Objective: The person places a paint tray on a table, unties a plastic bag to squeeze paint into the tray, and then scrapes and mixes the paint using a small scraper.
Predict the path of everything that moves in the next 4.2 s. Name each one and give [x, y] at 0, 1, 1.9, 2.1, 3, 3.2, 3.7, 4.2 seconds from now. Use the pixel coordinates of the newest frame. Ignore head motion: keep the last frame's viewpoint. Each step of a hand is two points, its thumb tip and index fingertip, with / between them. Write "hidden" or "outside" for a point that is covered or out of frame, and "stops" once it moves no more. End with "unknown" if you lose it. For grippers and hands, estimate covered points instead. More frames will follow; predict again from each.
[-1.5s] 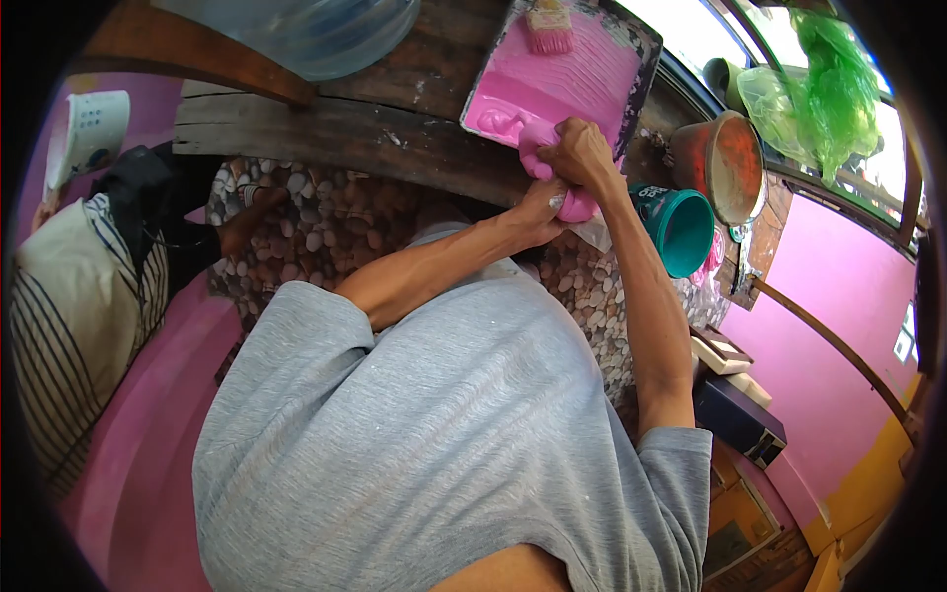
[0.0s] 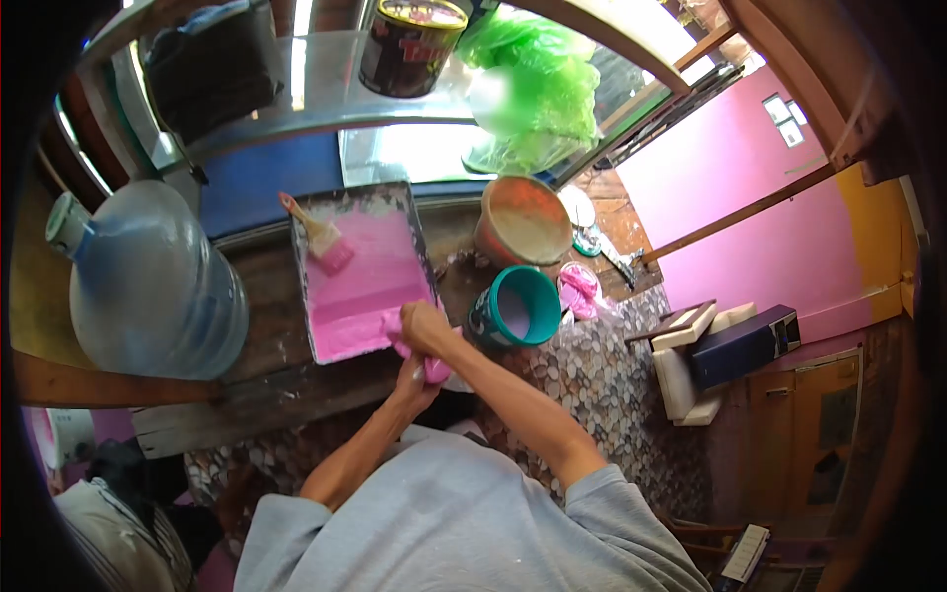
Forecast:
plastic bag of pink paint: [420, 355] [413, 361] [416, 354] [403, 348] [424, 339] [433, 340] [440, 346] [449, 346]
left hand: [423, 337]/[439, 331] [413, 344]/[425, 340] [424, 341]/[426, 340] [417, 340]/[420, 338] [428, 340]/[433, 333] [440, 332]/[442, 324] [444, 331]/[450, 328] [457, 341]/[460, 341]
right hand: [391, 322]/[406, 320] [385, 343]/[394, 322] [386, 339]/[393, 325] [380, 335]/[386, 325] [399, 329]/[416, 317] [412, 317]/[427, 308] [420, 318]/[433, 316] [432, 325]/[429, 320]

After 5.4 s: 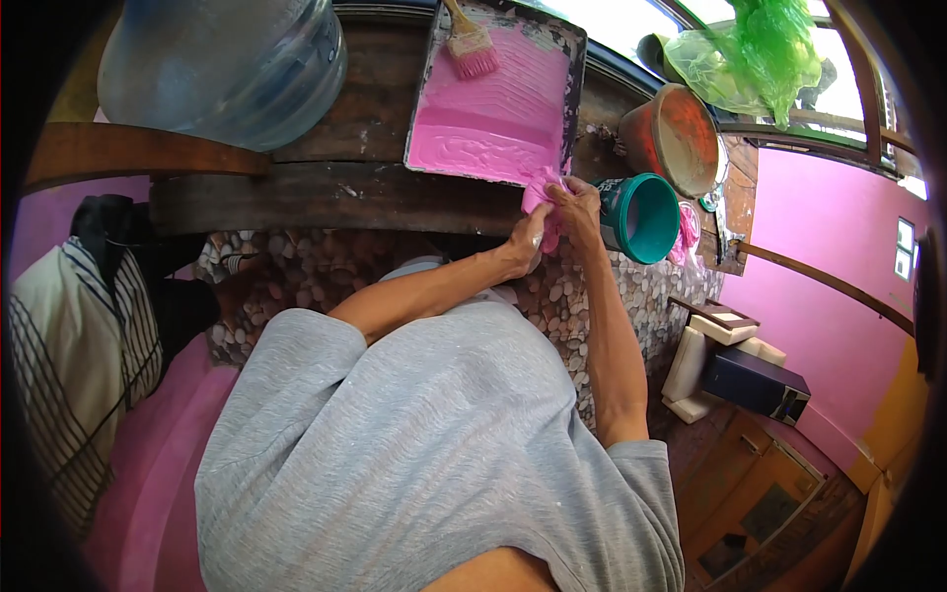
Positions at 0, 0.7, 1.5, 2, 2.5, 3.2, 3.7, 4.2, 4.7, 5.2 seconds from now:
plastic bag of pink paint: [545, 207] [543, 217] [548, 221] [545, 229] [542, 238] [546, 211] [549, 217] [587, 291] [676, 279] [681, 214]
left hand: [553, 203]/[564, 217] [532, 201]/[534, 202] [538, 203]/[543, 215] [538, 211]/[541, 222] [533, 213]/[545, 222] [538, 205]/[541, 202] [540, 217]/[542, 211] [527, 251]/[514, 235] [407, 352]/[405, 352] [436, 399]/[432, 400]
right hand: [551, 187]/[552, 184] [546, 176]/[551, 177] [553, 179]/[556, 178] [546, 189]/[549, 187] [533, 195]/[532, 189] [563, 197]/[564, 197] [575, 225]/[573, 224] [635, 320]/[631, 319] [713, 301]/[710, 299] [717, 223]/[715, 222]

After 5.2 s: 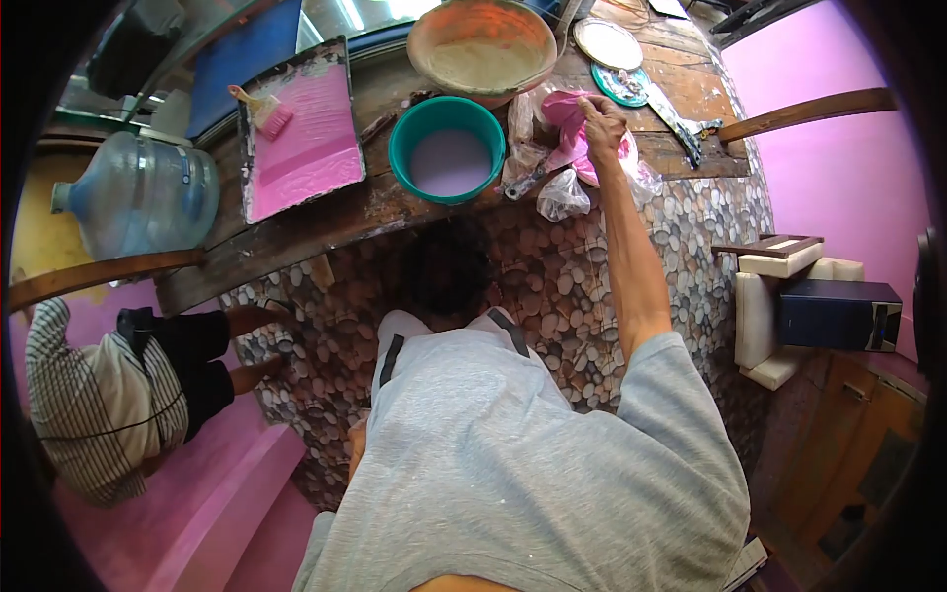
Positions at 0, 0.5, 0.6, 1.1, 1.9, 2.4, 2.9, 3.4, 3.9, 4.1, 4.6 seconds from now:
plastic bag of pink paint: [562, 121] [545, 131] stops
teal plastic bucket: [447, 151] [447, 151] [447, 151] [447, 151] [445, 151] [438, 155] [406, 161] [376, 162] [346, 166] [343, 163] [321, 164]
left hand: [366, 410]/[368, 413] [350, 378]/[349, 384] [343, 365]/[348, 367] [305, 319]/[307, 319] [328, 378]/[332, 379] [324, 361]/[327, 360] [315, 365]/[316, 364] [318, 359]/[319, 356] [303, 364]/[306, 367] [270, 326]/[274, 325] [279, 332]/[281, 333]
right hand: [580, 98]/[582, 100] [557, 164]/[564, 163] [530, 188]/[531, 192] [489, 208]/[481, 215] [470, 177]/[473, 177] [460, 183]/[465, 181] [424, 180]/[434, 182] [383, 172]/[400, 177] [344, 168]/[363, 174] [344, 166]/[360, 172] [312, 165]/[332, 175]

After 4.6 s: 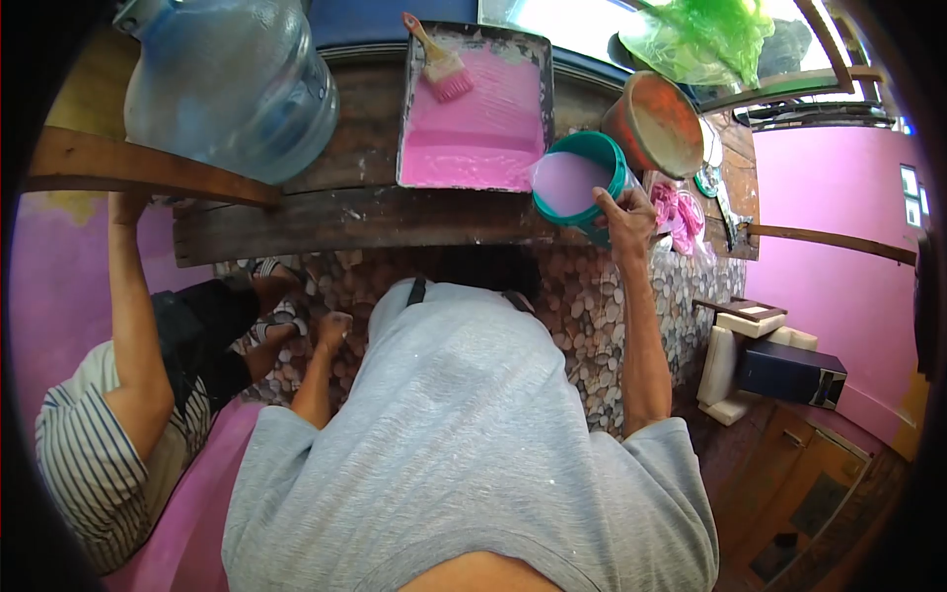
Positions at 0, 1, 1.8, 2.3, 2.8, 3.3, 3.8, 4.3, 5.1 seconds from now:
teal plastic bucket: [582, 182] [611, 192] stops
small metal paint scraper: [670, 243] [670, 243] [664, 245] [678, 252] [697, 257] [616, 201] [553, 170] [483, 167] [466, 163]
left hand: [347, 316]/[348, 317] [373, 334]/[374, 340] [434, 397]/[430, 395] [445, 401]/[440, 399] [402, 317]/[399, 316] [369, 305]/[367, 306] [351, 312]/[352, 313] [357, 307]/[354, 306] [351, 322]/[350, 322]
right hand: [599, 188]/[614, 208] [641, 227]/[641, 230] [645, 242]/[646, 253] [677, 255]/[675, 254] [699, 269]/[695, 262] [650, 224]/[640, 220] [546, 169]/[554, 172] [480, 175]/[491, 170] [468, 167]/[479, 167]

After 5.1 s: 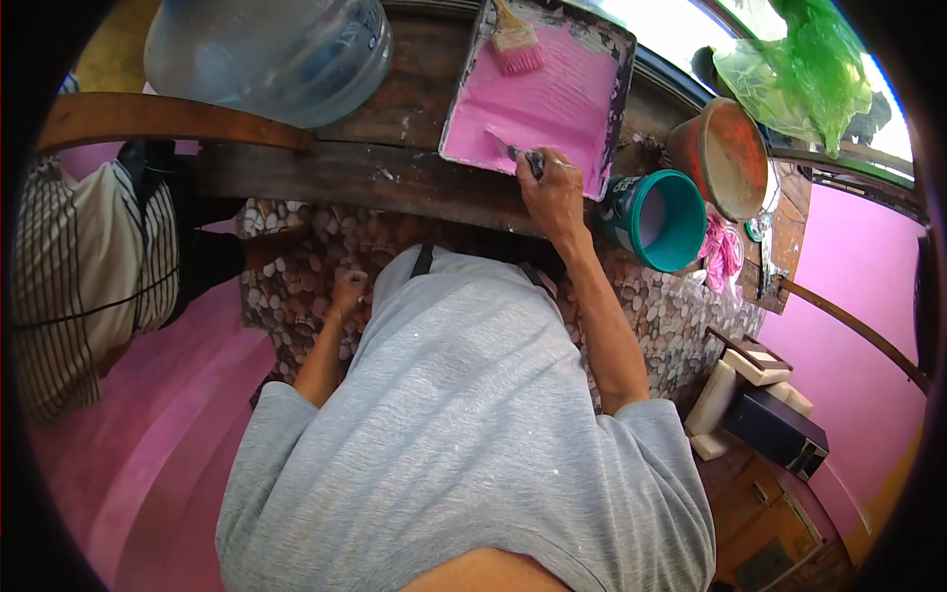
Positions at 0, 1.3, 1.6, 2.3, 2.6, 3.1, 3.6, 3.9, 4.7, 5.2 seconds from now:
small metal paint scraper: [516, 154] [527, 151] [554, 157] [580, 182] [594, 187] [573, 174] [579, 177] [592, 183] [524, 168] [512, 151]
left hand: [365, 277]/[364, 276] [481, 24]/[487, 32] [495, 28]/[501, 40] [492, 26]/[486, 43] [501, 21]/[501, 39] [498, 17]/[490, 39] [484, 14]/[497, 39] [491, 10]/[503, 39] [482, 12]/[495, 41] [481, 7]/[494, 39]
right hand: [518, 158]/[530, 159] [522, 146]/[537, 152] [557, 160]/[564, 165] [581, 179]/[587, 192] [591, 179]/[595, 189] [570, 172]/[576, 177] [582, 176]/[586, 177] [589, 176]/[593, 177] [524, 166]/[530, 159] [506, 153]/[511, 145]

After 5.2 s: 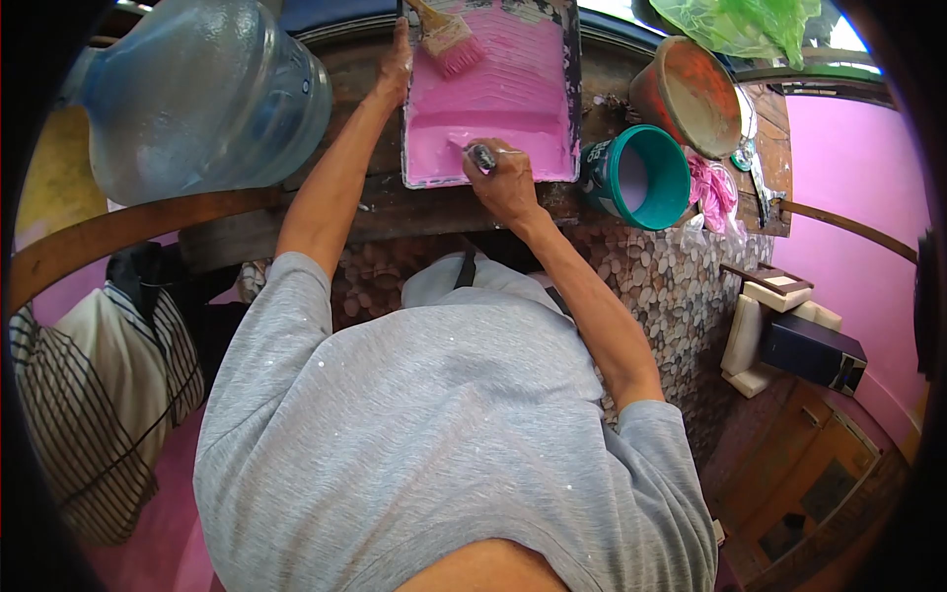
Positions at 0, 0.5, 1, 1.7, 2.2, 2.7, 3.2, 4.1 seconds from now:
small metal paint scraper: [472, 152] [457, 156] [488, 162] [537, 171] stops
wooden-handled paintbrush: [445, 36] [445, 36] [445, 36] [445, 36] [445, 36] [439, 35] [482, 26] [705, 199]
left hand: [400, 19]/[425, 44] [397, 21]/[424, 45] [399, 22]/[432, 46] [402, 16]/[420, 41] [403, 18]/[414, 36] outside outside [606, 178]/[594, 173]
right hand: [465, 158]/[469, 149] [449, 161]/[454, 152] [488, 163]/[493, 157] [552, 171]/[552, 175] [571, 217]/[563, 217] [612, 266]/[605, 268] [634, 235]/[629, 232] [726, 197]/[727, 198]

